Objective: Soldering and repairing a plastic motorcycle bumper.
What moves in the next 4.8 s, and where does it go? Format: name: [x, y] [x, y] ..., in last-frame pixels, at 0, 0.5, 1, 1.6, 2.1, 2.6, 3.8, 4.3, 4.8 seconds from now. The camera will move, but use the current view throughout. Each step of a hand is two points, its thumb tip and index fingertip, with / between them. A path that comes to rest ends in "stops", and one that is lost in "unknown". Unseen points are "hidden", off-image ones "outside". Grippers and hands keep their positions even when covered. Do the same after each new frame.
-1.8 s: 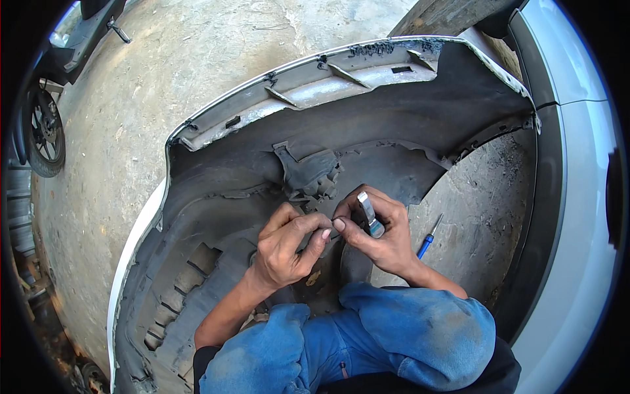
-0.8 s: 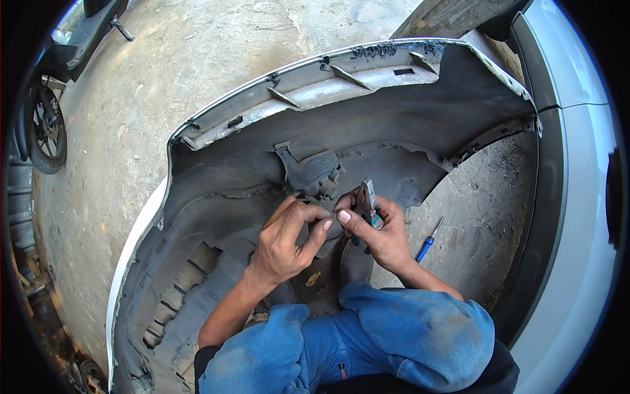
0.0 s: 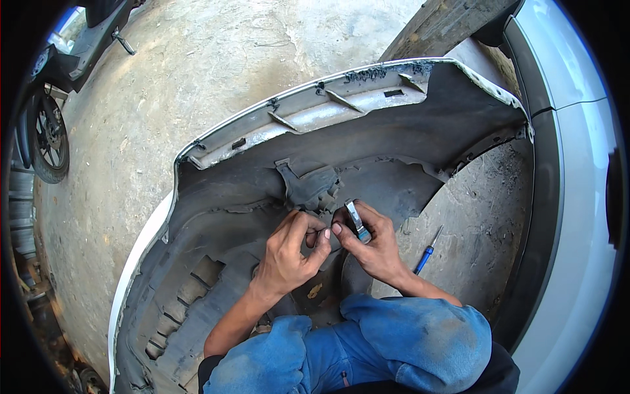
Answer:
pliers with teal and black handles: [358, 225] [359, 220] [351, 230] [348, 235] [344, 233] [343, 243] [355, 250] stops
small thin wire piece: [330, 228] [328, 232] [327, 224] [332, 227] hidden hidden [335, 240] hidden hidden
left hand: [327, 233]/[318, 229] [325, 239]/[321, 233] [322, 228]/[313, 221] [329, 234]/[322, 228] [329, 235]/[321, 231] [331, 229]/[330, 225] [335, 248]/[335, 224] [339, 255]/[338, 230] [340, 250]/[342, 229]
right hand: [334, 229]/[336, 222] [336, 234]/[335, 229] [338, 250]/[331, 230] [350, 266]/[335, 223] [350, 258]/[332, 208] [332, 258]/[331, 232] [350, 274]/[333, 258] [343, 274]/[332, 252] [340, 272]/[334, 242]

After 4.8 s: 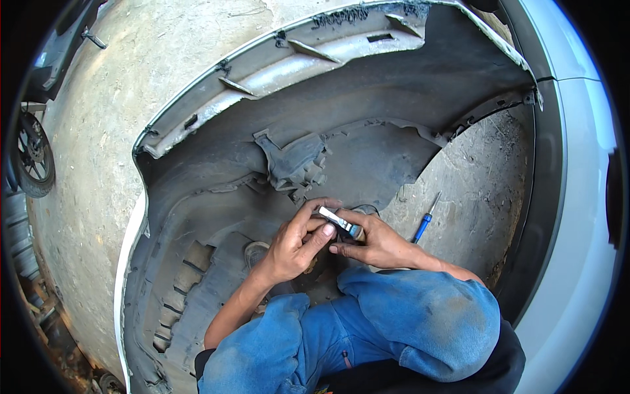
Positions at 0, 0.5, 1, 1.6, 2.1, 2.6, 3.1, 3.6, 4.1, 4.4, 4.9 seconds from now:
pliers with teal and black handles: [344, 226] [347, 220] [348, 210] [341, 221] [389, 254] [380, 261] [380, 261] hidden hidden hidden hidden
small thin wire piece: hidden hidden [327, 194] [322, 216] [340, 216] [336, 220] [332, 224] [327, 177] [257, 104] [267, 44] [271, 50]
left hand: [332, 227]/[334, 202] [332, 218]/[336, 201] [334, 216]/[326, 188] [328, 219]/[326, 214] [330, 221]/[338, 222] [327, 214]/[326, 215] [330, 227]/[331, 224] [321, 192]/[312, 164] [255, 127]/[207, 75] [223, 54]/[208, 29] [265, 70]/[252, 50]
right hand: [334, 248]/[326, 216] [340, 243]/[332, 218] [356, 225]/[347, 202] [356, 234]/[344, 211] [380, 266]/[385, 247] [376, 247]/[373, 233] [341, 231]/[334, 219] [346, 185]/[337, 166] [313, 109]/[273, 72] [308, 41]/[283, 15] [303, 54]/[285, 27]

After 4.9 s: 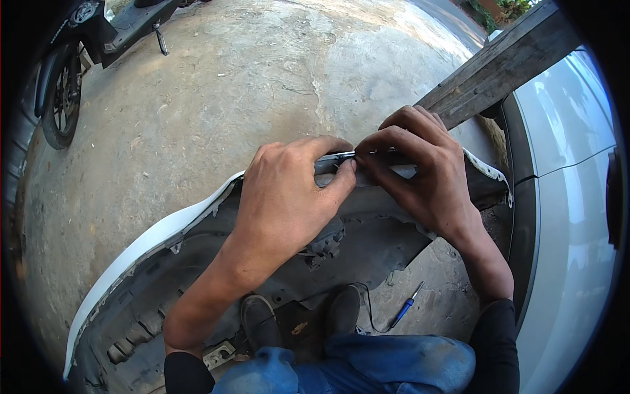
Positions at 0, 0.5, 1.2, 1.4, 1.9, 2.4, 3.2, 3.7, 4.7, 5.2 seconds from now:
left hand: [350, 168]/[339, 148] [349, 167]/[337, 150] [347, 167]/[331, 150] [348, 167]/[331, 150] [349, 166]/[335, 149] [347, 167]/[334, 151] [341, 167]/[337, 151] [342, 166]/[341, 149] [346, 163]/[341, 149] [329, 166]/[319, 155]
right hand: [371, 164]/[370, 146] [383, 172]/[372, 154] [363, 164]/[365, 145] [361, 164]/[362, 142] [366, 155]/[365, 140] [378, 171]/[366, 154] [377, 186]/[366, 158] [373, 202]/[367, 157] [371, 185]/[369, 161] [476, 195]/[481, 176]

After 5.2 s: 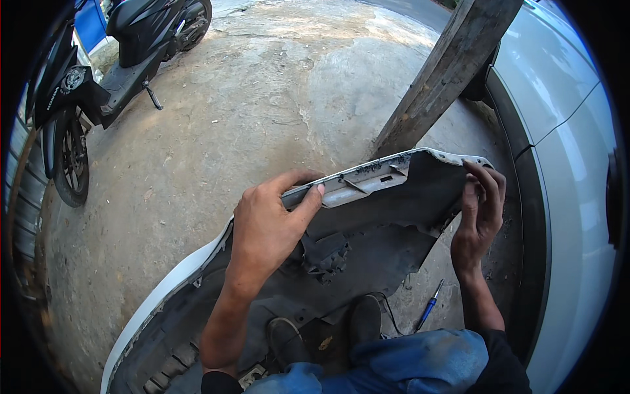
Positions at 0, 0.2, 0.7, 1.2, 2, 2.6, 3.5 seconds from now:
blue soldering iron: [431, 302] [431, 302] [435, 303] [452, 291] [491, 205] [418, 225] [407, 219]
left hand: [316, 190]/[308, 182] [329, 186]/[322, 178] [319, 187]/[312, 180] [325, 187]/[315, 179] [326, 183]/[315, 176] [329, 184]/[316, 177] [332, 184]/[317, 177]
right hand: [465, 185]/[467, 165] [481, 262]/[485, 257] [468, 334]/[471, 339] [444, 296]/[446, 296] [467, 243]/[482, 217] [450, 240]/[451, 215] [448, 225]/[445, 209]

